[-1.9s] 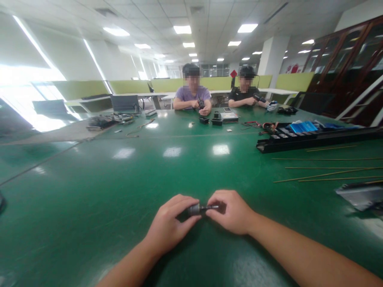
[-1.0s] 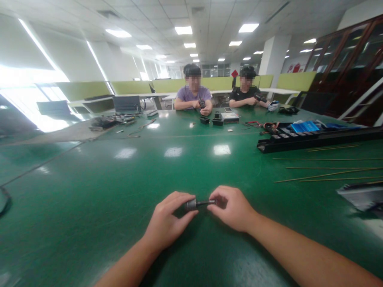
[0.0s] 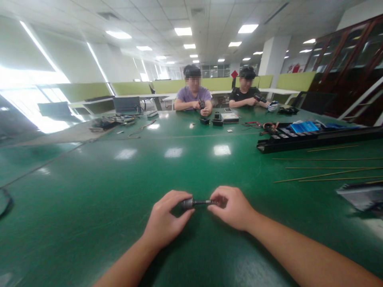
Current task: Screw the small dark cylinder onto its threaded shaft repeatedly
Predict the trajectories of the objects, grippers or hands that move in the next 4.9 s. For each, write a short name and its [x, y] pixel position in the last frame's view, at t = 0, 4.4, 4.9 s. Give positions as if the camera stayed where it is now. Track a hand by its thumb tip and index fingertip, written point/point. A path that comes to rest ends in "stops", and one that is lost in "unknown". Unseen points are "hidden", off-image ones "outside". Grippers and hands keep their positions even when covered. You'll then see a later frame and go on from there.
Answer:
right hand: [211, 208]/[212, 207] [218, 261]/[197, 236] [217, 260]/[197, 236]

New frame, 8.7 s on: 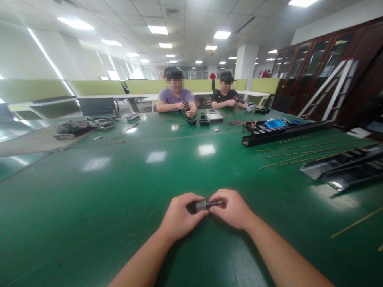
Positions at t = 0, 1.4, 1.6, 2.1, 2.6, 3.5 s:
small dark and silver cylinder with threaded shaft: [201, 206] [199, 203] [199, 203] [198, 201] [197, 201] [189, 192]
left hand: [206, 211]/[205, 202] [205, 208]/[203, 199] [204, 208]/[203, 198] [204, 206]/[202, 198] [204, 206]/[202, 197] [196, 193]/[193, 187]
right hand: [212, 209]/[209, 205] [213, 203]/[213, 203] [214, 203]/[214, 202] [215, 201]/[215, 200] [216, 200]/[217, 200] [229, 177]/[230, 195]

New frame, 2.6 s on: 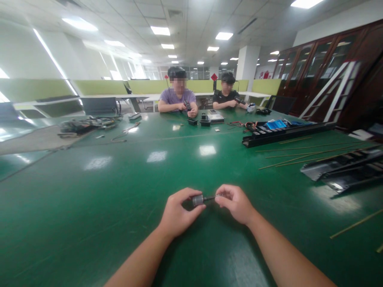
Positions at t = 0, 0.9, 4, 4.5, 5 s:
small dark and silver cylinder with threaded shaft: [197, 200] [190, 191] hidden hidden hidden
left hand: [204, 205]/[202, 196] [196, 192]/[193, 186] unknown
right hand: [216, 199]/[216, 199] [229, 177]/[230, 194] [210, 249]/[199, 241] [209, 250]/[199, 243] [216, 207]/[211, 210]

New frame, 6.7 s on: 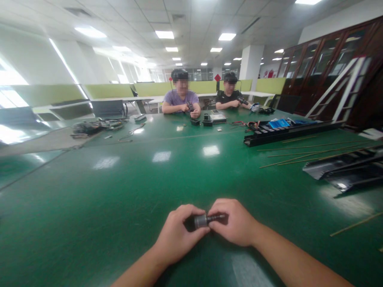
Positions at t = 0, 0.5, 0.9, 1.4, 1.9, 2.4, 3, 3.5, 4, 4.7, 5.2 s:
small dark and silver cylinder with threaded shaft: [200, 221] [201, 222] [201, 222] [200, 221] [200, 220] [198, 218] [197, 216] [195, 215] [194, 214] stops
left hand: [207, 228]/[204, 217] [208, 228]/[205, 217] [208, 228]/[205, 218] [206, 227]/[203, 217] [206, 227]/[204, 216] [204, 224]/[202, 213] [204, 222]/[201, 211] [202, 220]/[200, 209] [202, 218]/[200, 209] [201, 216]/[199, 208] [200, 215]/[197, 207]
right hand: [213, 226]/[209, 223] [213, 226]/[211, 223] [213, 226]/[210, 223] [213, 225]/[211, 222] [212, 224]/[212, 220] [214, 220]/[215, 218] [214, 218]/[214, 216] [215, 215]/[214, 214] [215, 210]/[215, 212] [217, 208]/[216, 211] [218, 206]/[218, 208]

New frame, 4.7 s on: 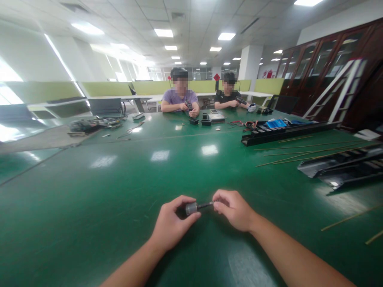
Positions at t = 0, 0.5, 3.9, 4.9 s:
right hand: [215, 204]/[214, 207] [216, 202]/[215, 205] [206, 224]/[201, 220] [207, 224]/[201, 221]

